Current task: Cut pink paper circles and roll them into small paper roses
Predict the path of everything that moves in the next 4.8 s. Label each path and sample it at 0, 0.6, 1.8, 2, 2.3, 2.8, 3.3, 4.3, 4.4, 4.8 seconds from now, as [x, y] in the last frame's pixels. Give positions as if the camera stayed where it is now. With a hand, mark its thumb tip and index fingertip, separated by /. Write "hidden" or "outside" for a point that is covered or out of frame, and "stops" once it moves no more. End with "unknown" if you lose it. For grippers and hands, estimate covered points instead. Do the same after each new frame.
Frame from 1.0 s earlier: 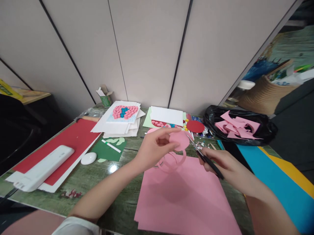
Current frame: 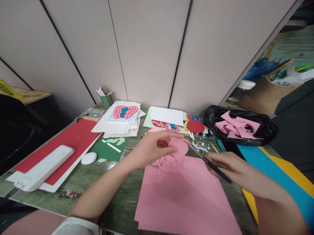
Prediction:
black-handled scissors: [206, 161] [204, 154] [209, 160] [209, 161] [210, 163] [208, 157] [205, 157] stops
pink spiral-cut paper circle: [179, 148] [180, 137] [182, 146] [182, 148] [181, 152] [182, 141] [183, 143] [181, 146] stops
left hand: [174, 149]/[183, 139] [180, 142]/[178, 127] [178, 150]/[185, 136] [176, 151]/[185, 139] [176, 154]/[186, 142] [181, 144]/[181, 128] [183, 148]/[183, 131] [177, 149]/[186, 136] [177, 149]/[186, 136] [176, 148]/[184, 134]
right hand: [210, 166]/[219, 175] [205, 160]/[206, 167] [210, 165]/[219, 173] [213, 168]/[220, 174] [216, 170]/[226, 176] [213, 163]/[221, 171] [204, 163]/[207, 168] unknown

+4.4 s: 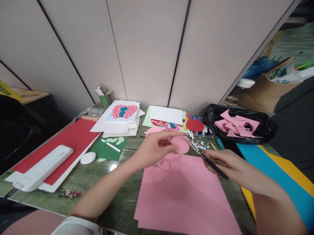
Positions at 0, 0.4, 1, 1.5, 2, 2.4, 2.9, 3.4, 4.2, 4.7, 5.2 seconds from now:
black-handled scissors: [204, 157] [203, 158] [199, 153] [201, 154] [203, 157] [206, 161] [203, 154] [202, 155] [202, 156] [203, 157] hidden
pink spiral-cut paper circle: [180, 145] [179, 144] [178, 138] [180, 140] [180, 144] [179, 148] [179, 137] [180, 139] [180, 141] [180, 143] [179, 147]
left hand: [176, 148]/[185, 135] [175, 147]/[183, 133] [180, 142]/[177, 127] [179, 145]/[181, 129] [178, 149]/[183, 134] [175, 153]/[184, 141] [179, 142]/[176, 124] [180, 143]/[178, 132] [179, 145]/[181, 133] [177, 145]/[184, 135] [172, 148]/[185, 140]
right hand: [207, 164]/[215, 172] [206, 163]/[213, 171] [200, 158]/[200, 164] [200, 159]/[203, 166] [207, 162]/[212, 169] [208, 166]/[217, 174] [204, 160]/[209, 169] [202, 160]/[205, 168] [203, 160]/[205, 167] [206, 162]/[212, 170] unknown

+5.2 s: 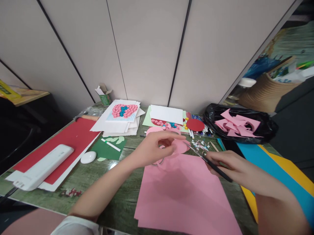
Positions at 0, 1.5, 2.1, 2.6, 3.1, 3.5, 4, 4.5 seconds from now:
pink spiral-cut paper circle: [180, 146] [180, 139] [179, 142] [180, 140] [178, 136] [180, 138] stops
left hand: [173, 147]/[186, 140] [182, 145]/[181, 131] [179, 148]/[183, 136] [179, 144]/[181, 129] [178, 140]/[174, 130] [180, 142]/[178, 132] [180, 142]/[179, 130] [178, 142]/[180, 129]

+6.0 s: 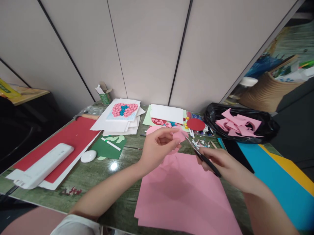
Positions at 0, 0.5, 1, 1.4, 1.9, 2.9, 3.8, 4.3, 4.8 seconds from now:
black-handled scissors: [200, 154] [199, 155] [201, 156] [202, 156] [201, 157] [196, 155] [200, 157] [202, 160] [204, 164]
pink spiral-cut paper circle: [179, 137] [180, 138] [180, 138] [180, 138] [179, 138] [179, 137] [178, 139] [178, 141] [178, 149]
left hand: [180, 141]/[179, 132] [181, 142]/[181, 134] [181, 142]/[181, 130] [179, 140]/[178, 128] [177, 137]/[176, 127] [180, 142]/[176, 125] [178, 137]/[170, 121] [175, 138]/[171, 121] [174, 145]/[179, 128]
right hand: [200, 160]/[203, 167] [197, 160]/[201, 166] [200, 160]/[202, 167] [202, 161]/[207, 169] [204, 162]/[211, 171] [198, 162]/[200, 167] [204, 162]/[208, 169] [206, 165]/[213, 173] [209, 170]/[219, 175]

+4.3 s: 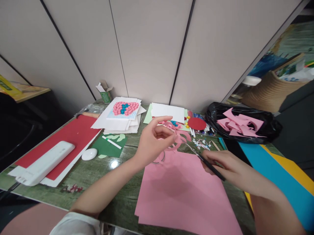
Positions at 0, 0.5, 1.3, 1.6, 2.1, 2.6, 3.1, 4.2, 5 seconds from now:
black-handled scissors: [203, 159] [205, 163] [207, 160] [211, 151] [223, 133] [202, 158] stops
pink spiral-cut paper circle: [179, 140] [178, 148] [177, 143] [178, 143] [182, 148] [186, 158] [184, 167] [189, 175] [186, 171]
left hand: [177, 137]/[172, 120] [175, 143]/[180, 127] [174, 136]/[176, 124] [175, 135]/[175, 125] [180, 142]/[181, 132] [186, 148]/[183, 140] [180, 159]/[177, 152] [188, 175]/[187, 170] [184, 166]/[180, 163]
right hand: [207, 164]/[215, 172] [210, 169]/[220, 174] [207, 165]/[213, 172] [206, 157]/[208, 161] [207, 144]/[209, 142] [203, 163]/[204, 160] [203, 170]/[197, 167] [193, 169]/[191, 171] [193, 166]/[191, 157]

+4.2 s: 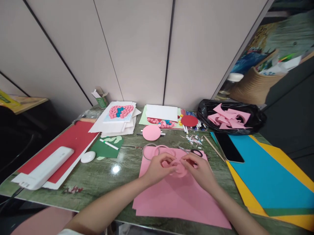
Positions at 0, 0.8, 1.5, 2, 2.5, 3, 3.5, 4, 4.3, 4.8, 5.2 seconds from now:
pink spiral-cut paper circle: [179, 166] [176, 162] [174, 159] [179, 157] [177, 162] [183, 155] [178, 162] [175, 160] [178, 164] [181, 170] [178, 164]
left hand: [177, 166]/[176, 161] [174, 159]/[171, 156] [172, 159]/[171, 156] [175, 159]/[175, 153] [175, 162]/[174, 162] [164, 146]/[164, 159] [175, 161]/[177, 159] [174, 163]/[169, 165] [175, 163]/[172, 165] [176, 164]/[177, 164] [175, 161]/[175, 164]
right hand: [182, 160]/[181, 163] [182, 158]/[180, 150] [179, 161]/[180, 162] [181, 159]/[184, 163] [180, 163]/[181, 147] [185, 155]/[185, 154] [180, 163]/[180, 161] [180, 161]/[181, 157] [185, 161]/[179, 147] [182, 163]/[180, 159] [185, 153]/[177, 154]

